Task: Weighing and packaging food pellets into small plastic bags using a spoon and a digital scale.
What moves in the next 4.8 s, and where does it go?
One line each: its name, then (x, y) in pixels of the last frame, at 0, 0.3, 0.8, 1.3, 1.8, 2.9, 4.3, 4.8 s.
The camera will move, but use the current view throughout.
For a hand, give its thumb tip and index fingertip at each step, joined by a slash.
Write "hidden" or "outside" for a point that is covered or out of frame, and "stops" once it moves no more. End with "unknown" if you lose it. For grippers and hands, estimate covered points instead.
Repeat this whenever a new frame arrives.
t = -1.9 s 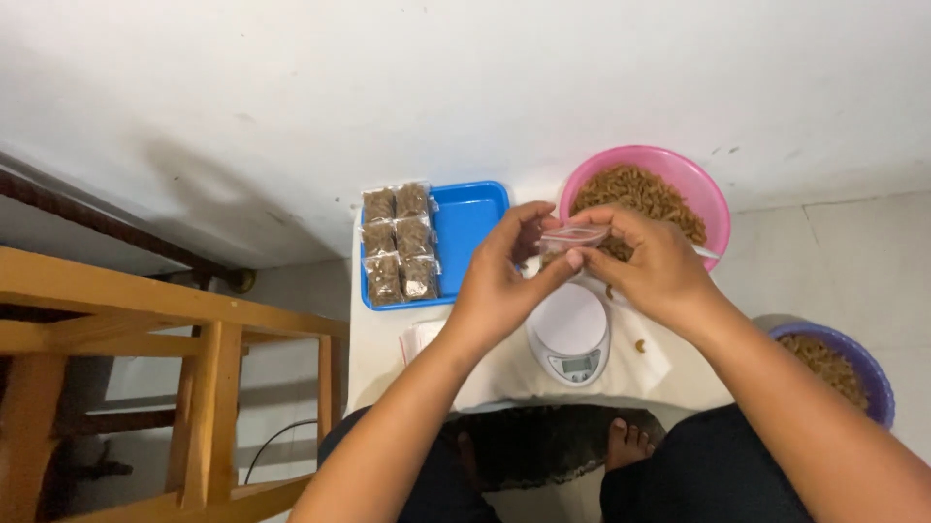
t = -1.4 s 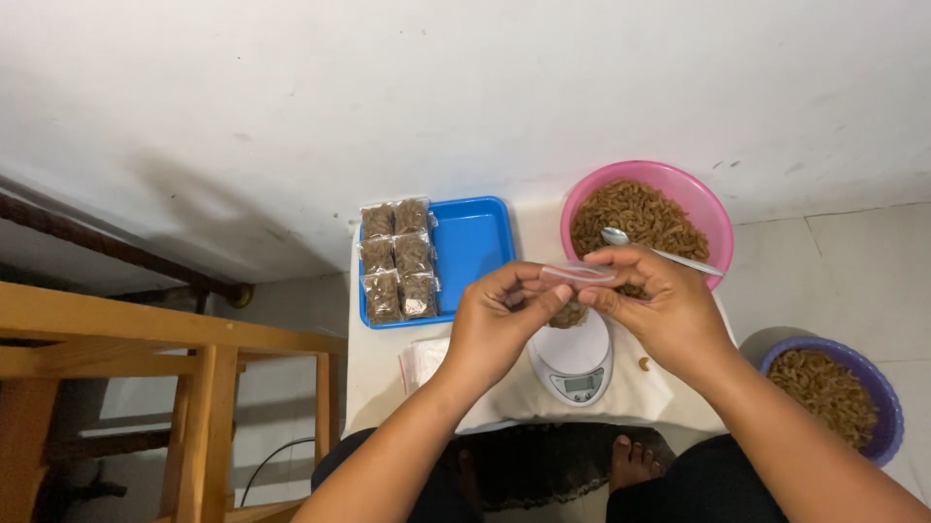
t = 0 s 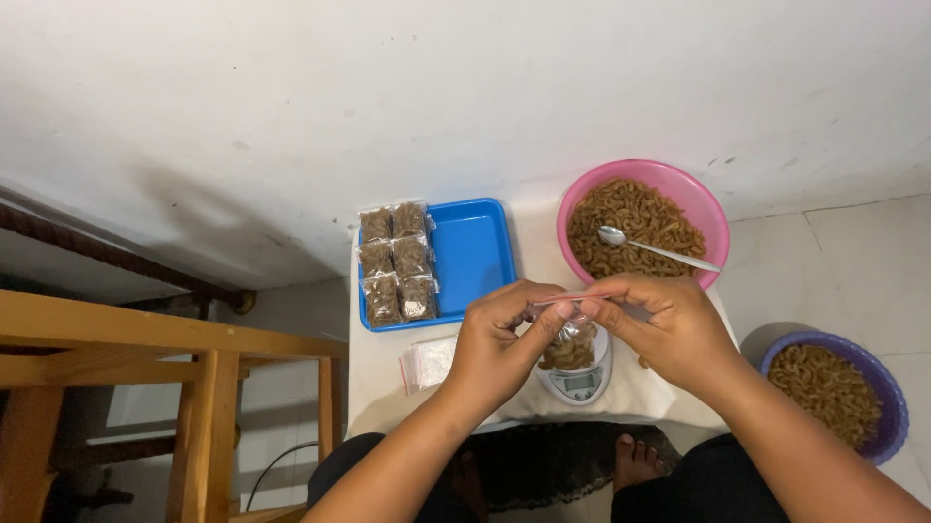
small zip bag filled with pellets: (569, 336) (571, 345) (569, 342) (574, 337) (569, 304) (579, 296) (581, 278) (561, 293)
left hand: (574, 305)/(578, 298) (576, 307)/(580, 308) (575, 312)/(574, 307) (569, 302)/(582, 291) (590, 329)/(583, 316) (596, 329)/(590, 298) (566, 308)/(572, 305) (571, 309)/(568, 284)
right hand: (582, 304)/(577, 298) (582, 308)/(576, 303) (584, 311)/(573, 308) (591, 298)/(584, 299) (573, 313)/(580, 271) (581, 323)/(583, 271) (585, 314)/(586, 262) (572, 333)/(573, 264)

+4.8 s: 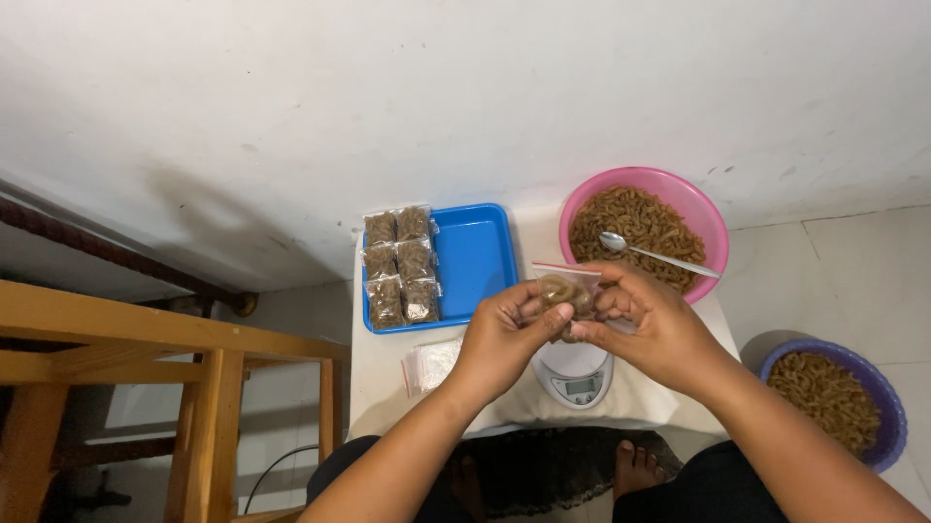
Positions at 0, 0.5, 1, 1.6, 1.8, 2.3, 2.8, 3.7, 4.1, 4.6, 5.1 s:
small zip bag filled with pellets: (564, 296) (563, 308) (569, 315) (568, 309) (567, 310) (569, 317) (570, 324) (569, 328) (563, 321) (562, 319) (552, 312)
left hand: (575, 311)/(572, 287) (577, 306)/(572, 288) (569, 303)/(573, 304) (590, 342)/(570, 283) (587, 338)/(566, 283) (580, 318)/(564, 275) (554, 288)/(572, 306) (561, 294)/(572, 297) (547, 284)/(564, 294) (540, 289)/(550, 295) (519, 283)/(535, 296)
right hand: (576, 335)/(577, 268) (591, 305)/(579, 273) (589, 299)/(584, 270) (587, 292)/(581, 272) (587, 294)/(582, 270) (583, 300)/(576, 290) (592, 292)/(584, 294) (586, 289)/(577, 296) (582, 296)/(576, 299) (590, 287)/(580, 296) (580, 290)/(570, 268)

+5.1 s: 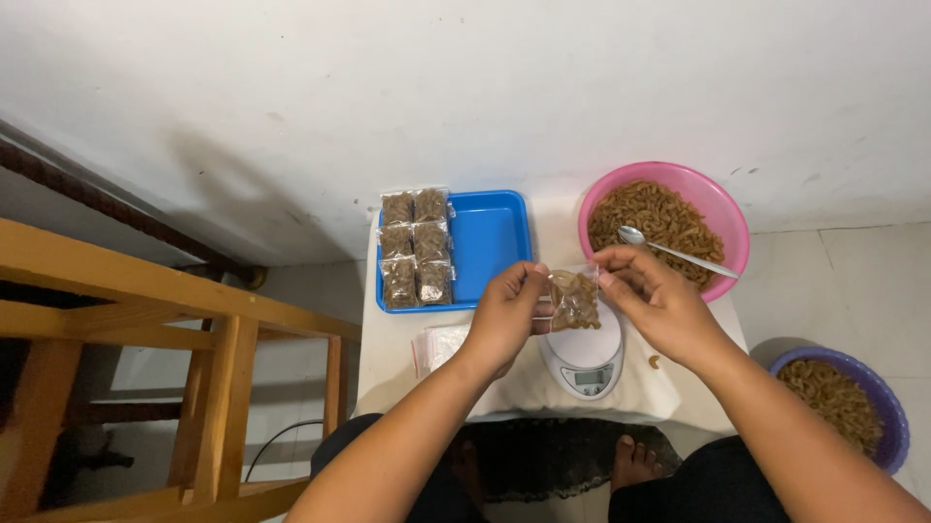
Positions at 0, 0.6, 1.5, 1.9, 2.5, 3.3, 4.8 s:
small zip bag filled with pellets: (573, 301) (486, 287) (413, 277) (407, 279) (411, 279) (423, 277) (431, 280)
left hand: (541, 270)/(556, 283) (465, 257)/(477, 270) (395, 280)/(400, 269) (394, 283)/(398, 267) (407, 283)/(413, 275) (418, 288)/(418, 274) (470, 335)/(467, 335)
right hand: (604, 280)/(595, 258) (509, 278)/(505, 258) (438, 268)/(434, 256) (423, 288)/(418, 278) (467, 273)/(455, 261) (674, 236)/(674, 216) (673, 254)/(670, 228)

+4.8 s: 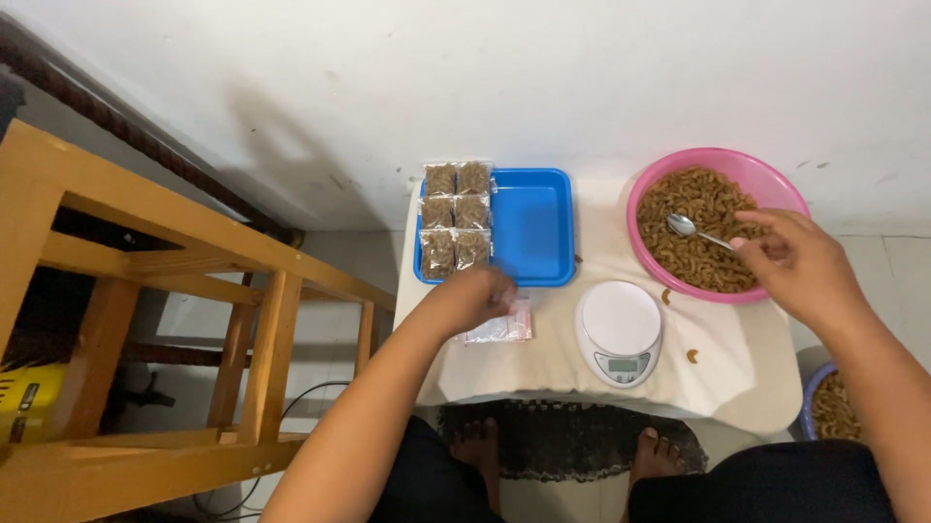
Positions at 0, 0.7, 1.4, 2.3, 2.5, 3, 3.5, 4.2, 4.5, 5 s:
clear small zip bag: (502, 320) (589, 252) (619, 277) (600, 272) (600, 270) (604, 260) (595, 266) (615, 297) (612, 287) (618, 281)
left hand: (509, 312)/(507, 311) (572, 229)/(568, 231) (624, 309)/(619, 304) (611, 299)/(617, 306) (609, 302)/(607, 309) (613, 291)/(608, 297) (610, 294)/(599, 293) (629, 326)/(633, 264) (621, 310)/(620, 257) (627, 309)/(627, 256)
right hand: (736, 245)/(734, 217) (619, 267)/(614, 263) (619, 292)/(624, 299) (625, 293)/(633, 300) (620, 297)/(632, 297) (627, 285)/(627, 283) (627, 284)/(639, 286) (639, 283)/(644, 276) (639, 296)/(623, 291) (642, 296)/(620, 281)

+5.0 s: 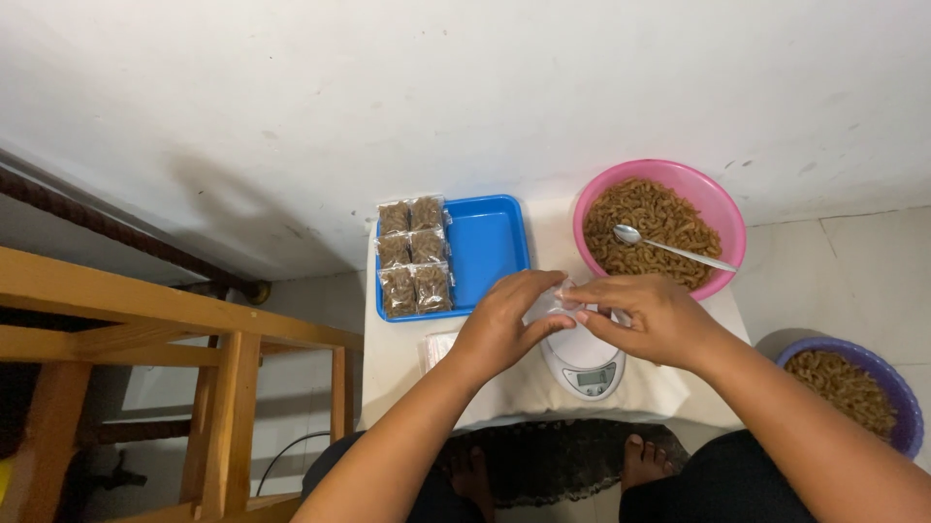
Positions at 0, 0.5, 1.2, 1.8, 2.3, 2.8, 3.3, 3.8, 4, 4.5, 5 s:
long metal spoon: (669, 248) (669, 248) (669, 248) (669, 248) (673, 237) (753, 210) (695, 221) (704, 218) (693, 222) (696, 225) (687, 216)
left hand: (572, 325)/(566, 275) (548, 333)/(533, 261) (568, 326)/(569, 284) (560, 309)/(553, 270) stops
right hand: (583, 312)/(561, 300) (601, 304)/(584, 293) (575, 331)/(570, 316) (696, 246)/(700, 221) (695, 246)/(707, 257) (770, 199)/(769, 211) (683, 224)/(688, 225) (733, 209)/(729, 211) (710, 216)/(703, 219) (727, 214)/(719, 221) (727, 205)/(717, 212)

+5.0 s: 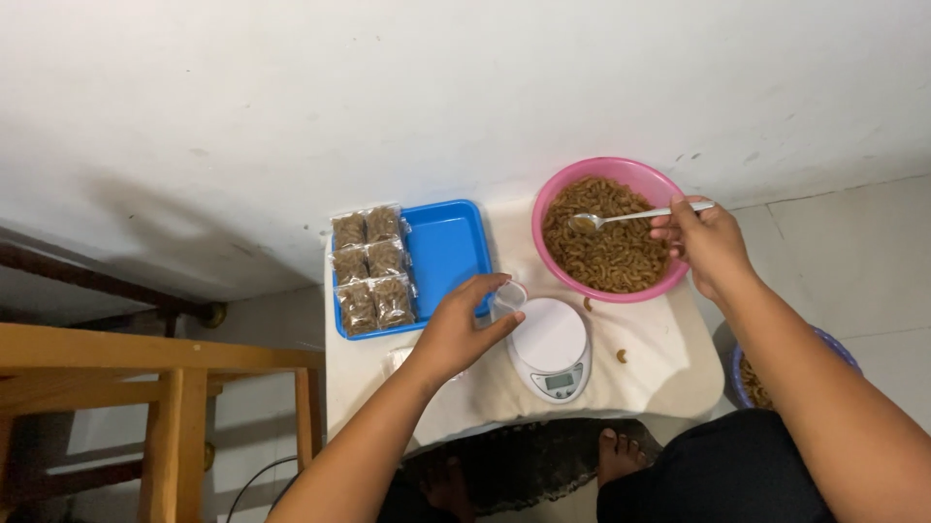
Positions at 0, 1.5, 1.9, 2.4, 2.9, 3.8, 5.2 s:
long metal spoon: (637, 215) (637, 224) (634, 227) (638, 221) (606, 229) (629, 228) (627, 218)
right hand: (677, 199)/(668, 207) (660, 210)/(656, 214) (665, 212)/(657, 220) (677, 206)/(668, 216) (652, 203)/(638, 214) (654, 212)/(651, 217) (669, 198)/(654, 208)

